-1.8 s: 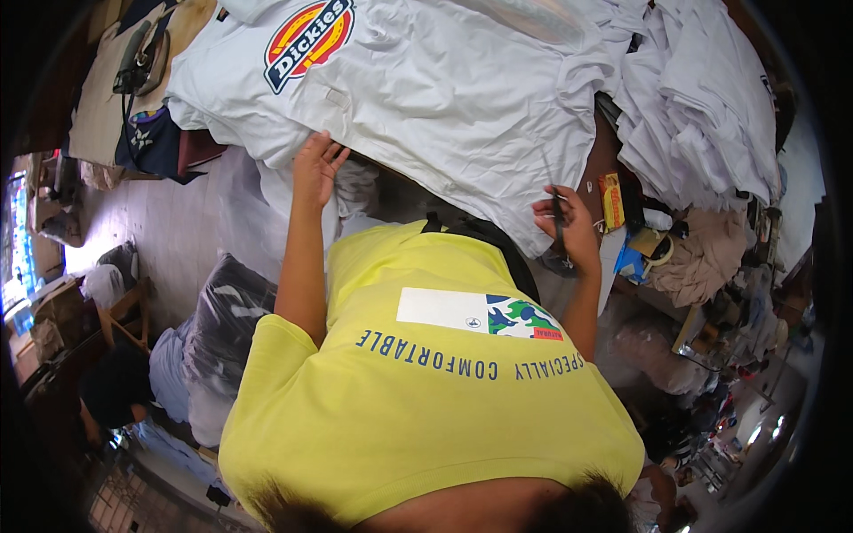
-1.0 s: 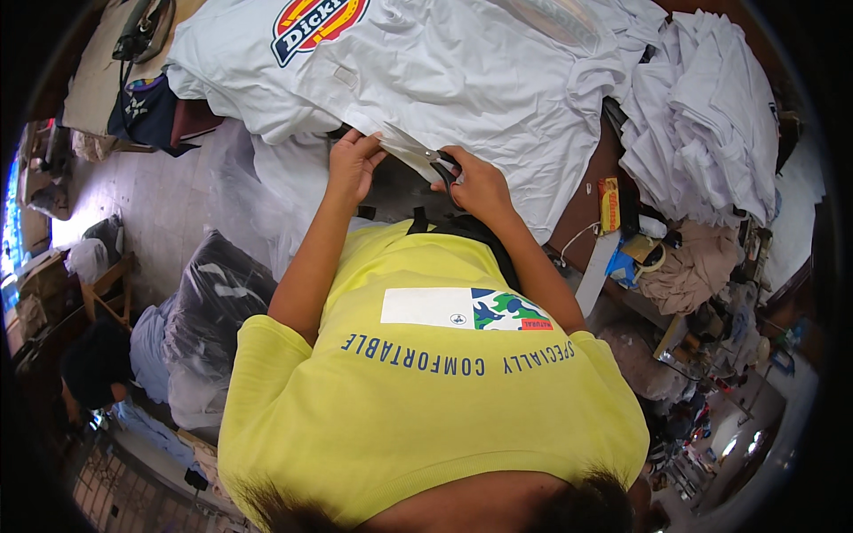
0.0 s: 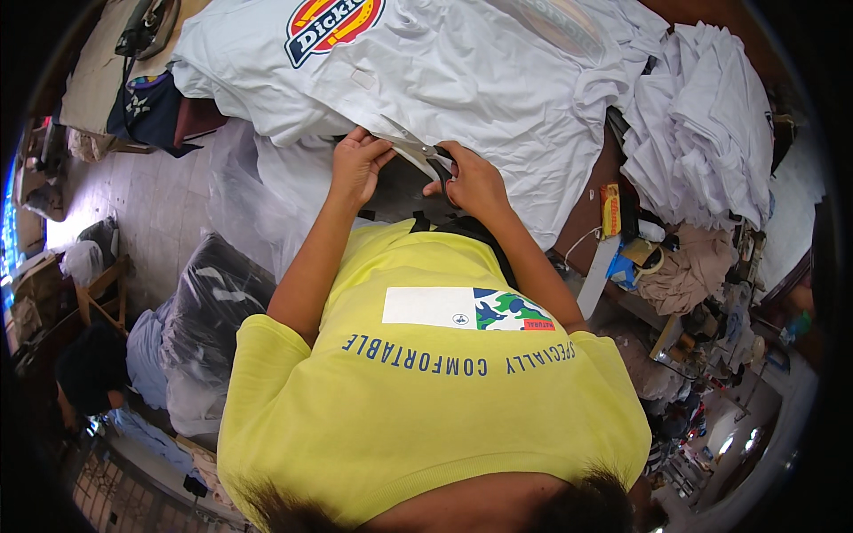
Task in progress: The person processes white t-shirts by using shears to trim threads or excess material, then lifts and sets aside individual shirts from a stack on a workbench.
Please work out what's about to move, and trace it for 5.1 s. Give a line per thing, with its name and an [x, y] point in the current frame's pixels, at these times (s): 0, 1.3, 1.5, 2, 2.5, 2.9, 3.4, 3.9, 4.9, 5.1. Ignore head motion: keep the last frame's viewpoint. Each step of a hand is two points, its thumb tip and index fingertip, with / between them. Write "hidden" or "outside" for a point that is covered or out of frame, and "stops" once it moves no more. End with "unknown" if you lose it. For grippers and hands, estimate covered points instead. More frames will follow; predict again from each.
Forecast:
black-handled shears: [426, 151] [411, 136] [416, 138] [407, 130] [399, 128] [402, 131] [401, 127] [391, 119] [368, 106] [373, 109]
inside-out white t-shirt: [480, 96] [478, 91] [478, 90] [476, 89] [472, 89] [472, 89] [470, 86] stops
left hand: [386, 140]/[383, 122] [376, 129]/[368, 109] [373, 126]/[368, 107] [370, 123]/[364, 103] [359, 119]/[354, 101] [351, 115]/[347, 97] [346, 112]/[343, 95] stops
right hand: [440, 186]/[444, 153] [417, 173]/[429, 138] [423, 173]/[432, 144] [414, 169]/[425, 136] [404, 164]/[417, 129] [405, 168]/[420, 134] [398, 165]/[415, 131] [389, 159]/[405, 119] [373, 145]/[387, 106] [376, 145]/[392, 110]

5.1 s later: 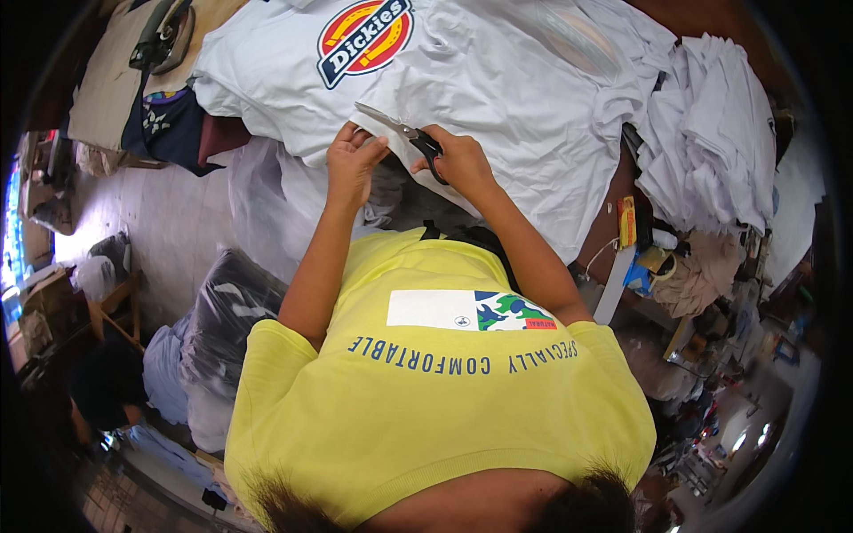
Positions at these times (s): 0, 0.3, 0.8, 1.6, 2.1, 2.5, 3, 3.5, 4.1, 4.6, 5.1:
black-handled shears: [408, 132] [537, 190] [565, 267] [589, 228] [531, 162] [601, 153] [515, 37] [551, 225] [540, 206] stops
inside-out white t-shirt: [501, 107] [491, 118] [505, 124] [523, 110] [520, 103] [536, 102] [566, 85] [527, 86] [533, 91] [531, 88] [529, 86]
left hand: [383, 138]/[371, 115] [353, 130]/[341, 105] [344, 113]/[342, 86] [417, 106]/[430, 96] [401, 115]/[405, 96] [415, 156]/[410, 147] [533, 208]/[525, 207] [515, 184]/[511, 171] [524, 186]/[524, 169] [523, 178]/[522, 163] [521, 170]/[518, 153]
right hand: [413, 168]/[426, 133] [507, 202]/[535, 174] [550, 254]/[566, 259] [580, 219]/[597, 213] [526, 182]/[543, 166] [605, 177]/[610, 156] [509, 80]/[530, 49] [537, 234]/[556, 212] [527, 237]/[549, 205] stops

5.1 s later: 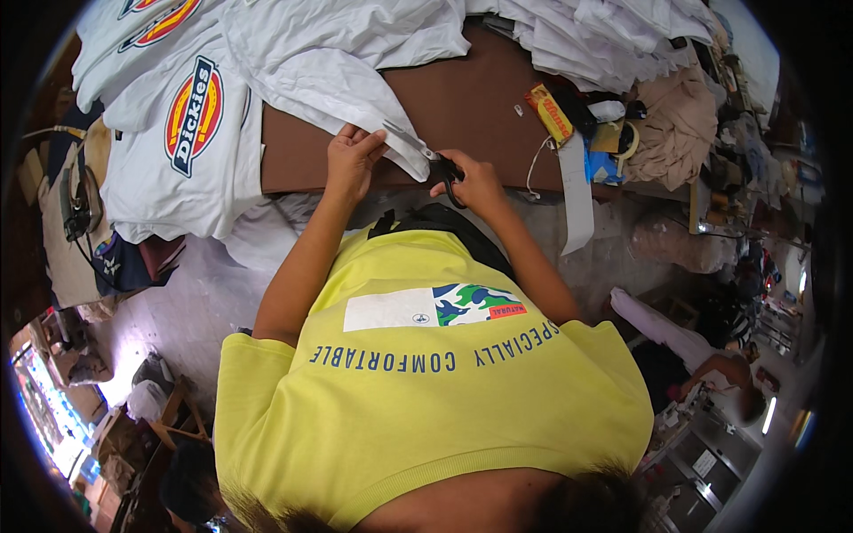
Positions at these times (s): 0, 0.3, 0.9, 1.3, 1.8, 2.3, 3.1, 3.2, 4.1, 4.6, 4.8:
black-handled shears: [431, 156] [418, 143] [412, 136] [416, 135] [421, 139] [409, 126] [403, 119] [397, 115] [381, 101] [363, 96] [374, 101]
left hand: [382, 134]/[374, 118] [384, 135]/[374, 116] [378, 127]/[367, 107] [371, 120]/[357, 99] [365, 115]/[356, 97] [362, 110]/[353, 94] [348, 100]/[332, 80] [347, 101]/[331, 78] [335, 93]/[319, 77] [326, 94]/[309, 78] [321, 90]/[307, 76]
right hand: [437, 187]/[442, 152] [421, 186]/[432, 139] [414, 178]/[427, 132] [414, 171]/[428, 128] [412, 170]/[427, 128] [404, 162]/[419, 121] [400, 156]/[412, 114] [398, 154]/[409, 110] [385, 135]/[393, 96] [370, 133]/[380, 90] [376, 135]/[386, 96]

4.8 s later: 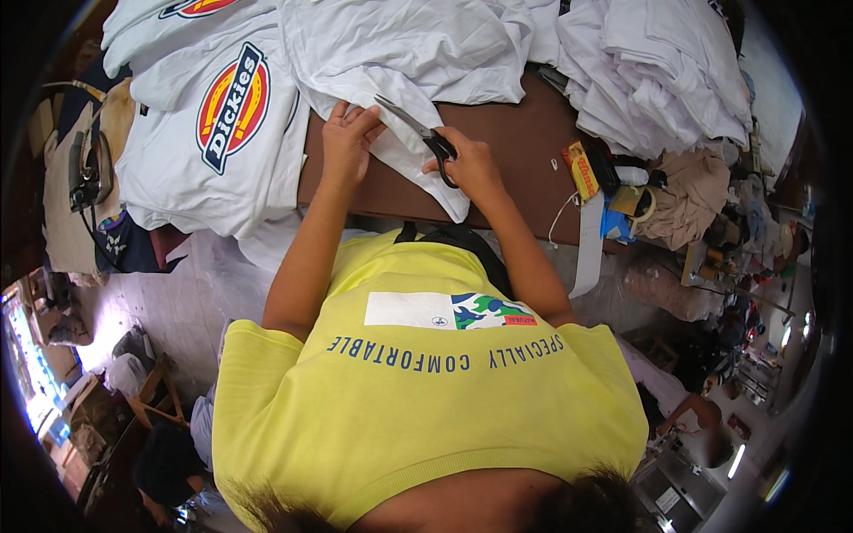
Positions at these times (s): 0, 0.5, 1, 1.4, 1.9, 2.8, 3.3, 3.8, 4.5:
black-handled shears: [426, 135] [413, 121] [443, 154] [448, 138] [452, 146] [434, 124] [439, 132] [439, 130] [450, 135]
inside-out white t-shirt: [396, 64] [397, 63] [397, 62] [411, 60] stops
left hand: [378, 113]/[363, 92] [376, 112]/[360, 88] [390, 127]/[375, 91] [413, 129]/[397, 88] [407, 117]/[387, 83] [403, 115]/[386, 79] [394, 107]/[377, 72] [394, 103]/[377, 72] [402, 114]/[384, 80]
right hand: [424, 169]/[439, 131] [414, 160]/[428, 119] [456, 180]/[460, 148] [438, 182]/[462, 132] [446, 177]/[465, 144] [430, 166]/[449, 120] [435, 164]/[452, 126] stops

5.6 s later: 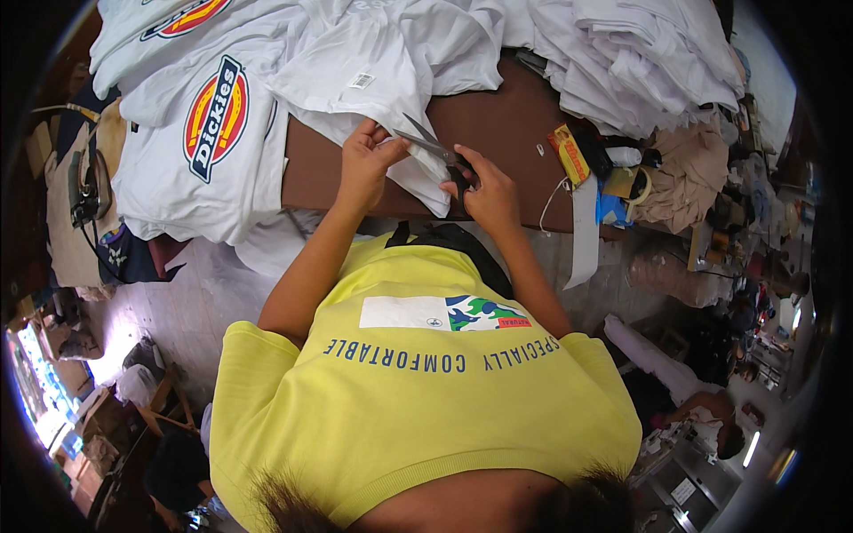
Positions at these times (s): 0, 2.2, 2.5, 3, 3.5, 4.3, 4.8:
black-handled shears: [446, 156] [427, 139] [425, 143] [416, 138] [417, 141] [412, 140] [405, 136]
left hand: [405, 140]/[397, 113] [380, 132]/[361, 97] [382, 131]/[363, 99] [376, 132]/[358, 101] [372, 131]/[354, 104] [380, 141]/[362, 111] [370, 134]/[357, 117]
right hand: [444, 187]/[459, 150] [423, 175]/[440, 133] [423, 172]/[436, 139] [417, 175]/[433, 134] [415, 178]/[433, 141] [410, 175]/[428, 137] [406, 176]/[427, 137]

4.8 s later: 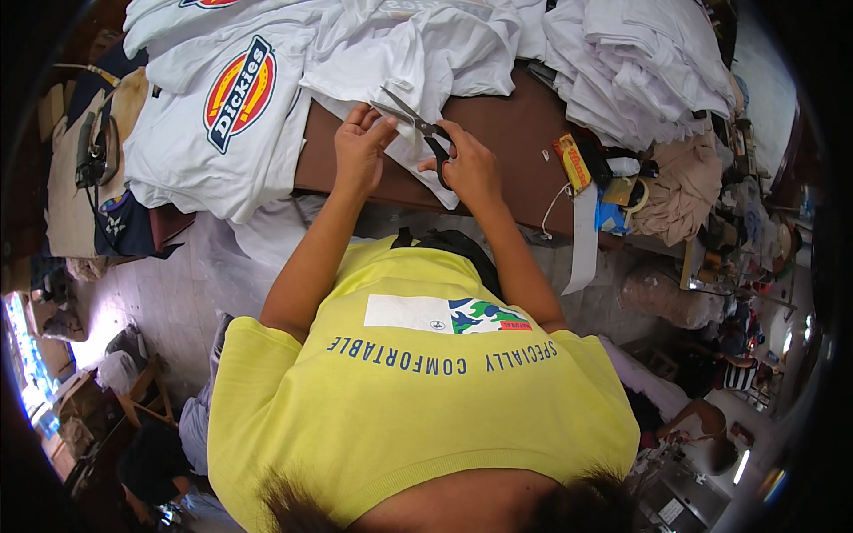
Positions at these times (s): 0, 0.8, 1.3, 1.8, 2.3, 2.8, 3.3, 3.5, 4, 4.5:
black-handled shears: [424, 127] [510, 174] [536, 209] [454, 147] [478, 144] [551, 168] [554, 176] [556, 180] [562, 194] [562, 194]
inside-out white t-shirt: [407, 61] [406, 66] [406, 70] [411, 72] [412, 73] [416, 72] [437, 77] [475, 116] [433, 103] [423, 107]
left hand: [392, 119]/[382, 103] [407, 143]/[395, 119] [392, 129]/[387, 119] [409, 140]/[406, 131] [415, 142]/[405, 120] [432, 152]/[403, 108] [474, 175]/[480, 144] [453, 146]/[453, 129] [445, 163]/[440, 147] [378, 131]/[373, 125]
right hand: [421, 165]/[445, 129] [496, 197]/[521, 176] [540, 238]/[548, 208] [456, 180]/[468, 140] [472, 171]/[488, 142] [547, 196]/[562, 170] [525, 175]/[525, 158] [636, 230]/[649, 220] [429, 153]/[453, 120] [498, 125]/[497, 105]

